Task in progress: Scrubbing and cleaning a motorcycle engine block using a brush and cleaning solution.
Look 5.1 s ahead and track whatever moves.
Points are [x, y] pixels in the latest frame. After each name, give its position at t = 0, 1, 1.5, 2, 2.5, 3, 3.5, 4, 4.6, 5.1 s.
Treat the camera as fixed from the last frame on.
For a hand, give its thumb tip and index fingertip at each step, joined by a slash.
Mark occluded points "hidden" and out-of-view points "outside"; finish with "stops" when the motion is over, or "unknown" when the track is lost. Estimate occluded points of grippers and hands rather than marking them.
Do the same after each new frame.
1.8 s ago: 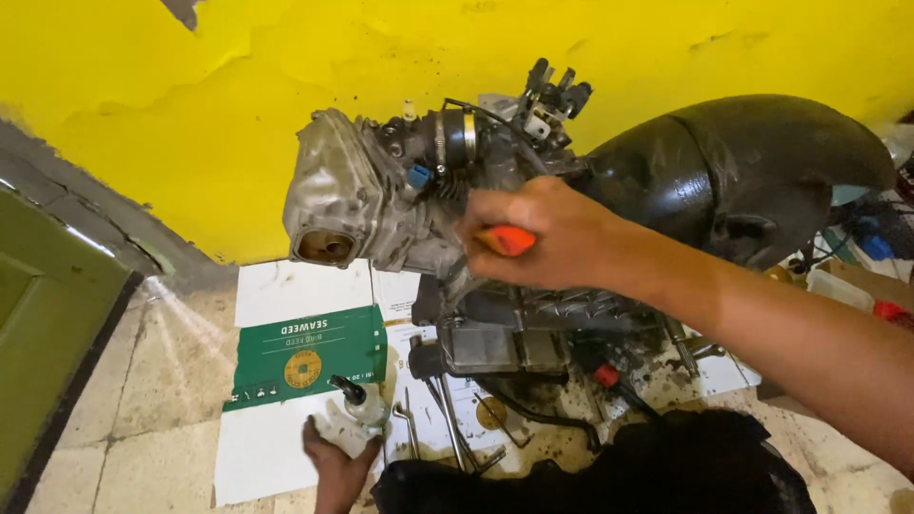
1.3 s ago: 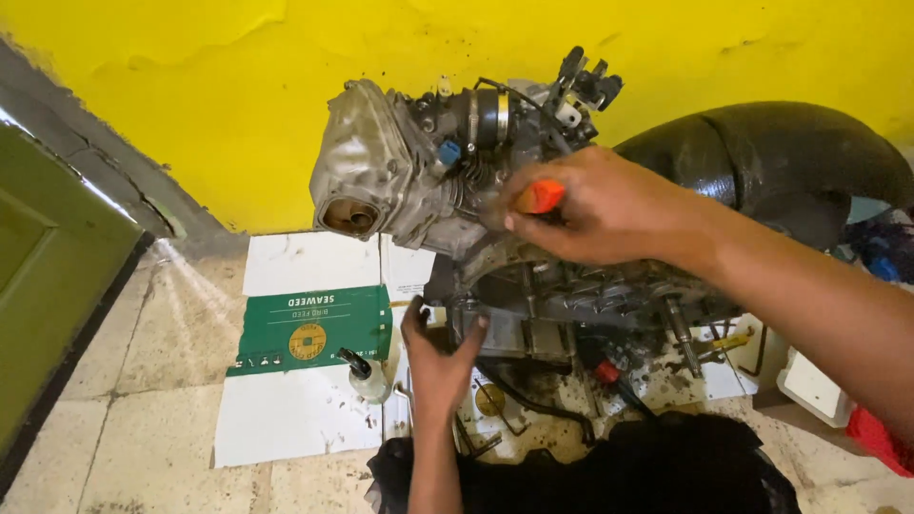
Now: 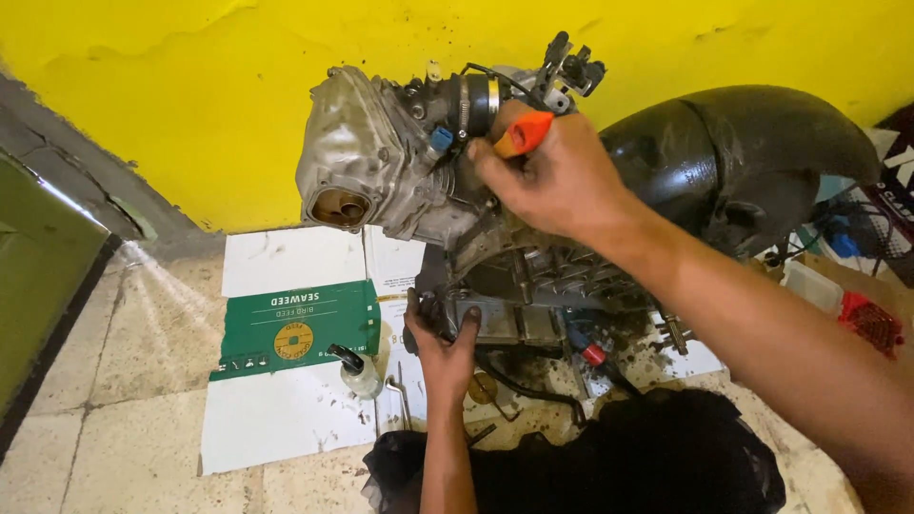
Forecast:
orange-handled paintbrush: [517, 138] [520, 159] [555, 201] [544, 185] [555, 181] [511, 236] [547, 203] [519, 256] [506, 245] [509, 279]
right hand: [490, 159]/[501, 164] [496, 193]/[507, 187] [509, 215]/[522, 214] [522, 211]/[524, 184] [515, 203]/[520, 199] [494, 244]/[508, 225] [507, 211]/[511, 187] [496, 261]/[490, 241] [480, 247]/[477, 235] [491, 269]/[489, 254]

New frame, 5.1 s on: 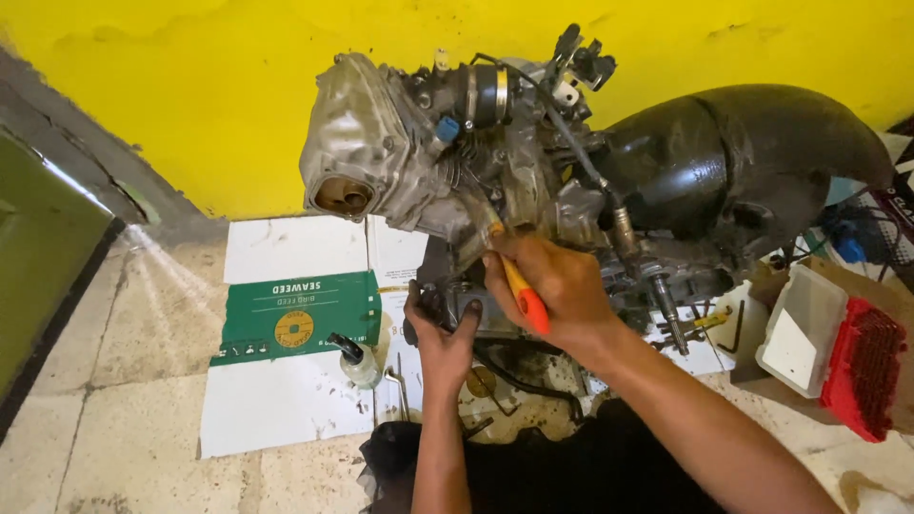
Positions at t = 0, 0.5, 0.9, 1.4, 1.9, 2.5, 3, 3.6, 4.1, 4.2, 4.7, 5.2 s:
orange-handled paintbrush: [510, 271] [482, 266] [472, 281] [510, 264] [499, 270] [520, 165] [490, 164] [497, 155] [499, 149] [500, 173] [510, 177] [508, 180]
right hand: [492, 261]/[490, 246] [461, 261]/[465, 250] [452, 277]/[459, 272] [490, 255]/[501, 249] [475, 258]/[486, 258] [504, 185]/[496, 177] [479, 182]/[481, 177] [493, 182]/[493, 175] [496, 177]/[495, 167] [483, 187]/[474, 178] [487, 192]/[483, 181] [484, 190]/[477, 185]

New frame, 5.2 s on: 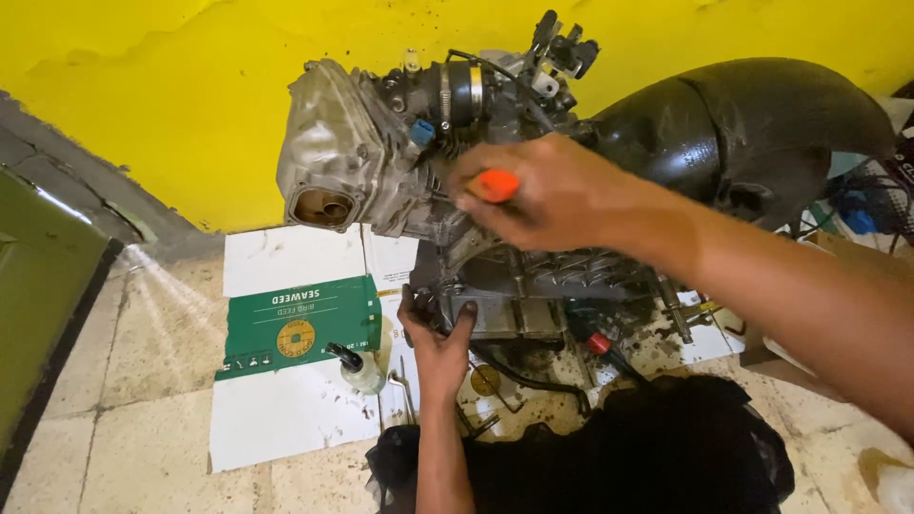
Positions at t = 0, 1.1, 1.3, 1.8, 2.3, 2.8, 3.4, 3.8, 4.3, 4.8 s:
orange-handled paintbrush: [488, 186] [479, 155] [463, 164] [561, 124] [554, 130] [537, 192] [557, 185] [556, 134] [558, 131] [547, 120]
right hand: [465, 197]/[458, 192] [452, 173]/[479, 178] [442, 180]/[463, 185] [524, 151]/[536, 138] [526, 159]/[524, 152] [527, 203]/[512, 196] [544, 201]/[527, 190] [518, 163]/[514, 146] [525, 148]/[525, 150] [515, 136]/[509, 140]

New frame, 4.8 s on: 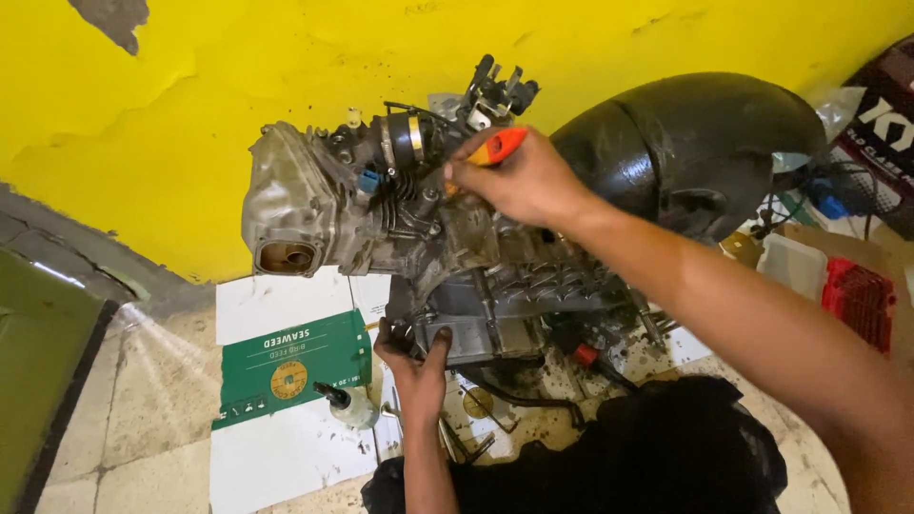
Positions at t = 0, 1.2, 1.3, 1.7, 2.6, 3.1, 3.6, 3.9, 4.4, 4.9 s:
orange-handled paintbrush: [480, 156] [496, 172] [492, 155] [470, 203] [361, 281] [345, 277] [332, 327] [346, 313] [347, 314] [326, 271]
right hand: [452, 174]/[449, 177] [483, 200]/[482, 197] [466, 189]/[472, 186] [447, 233]/[448, 217] [370, 295]/[373, 267] [385, 272]/[398, 268] [364, 293]/[377, 306] [383, 303]/[392, 302] [390, 299]/[396, 297] [380, 280]/[391, 279]

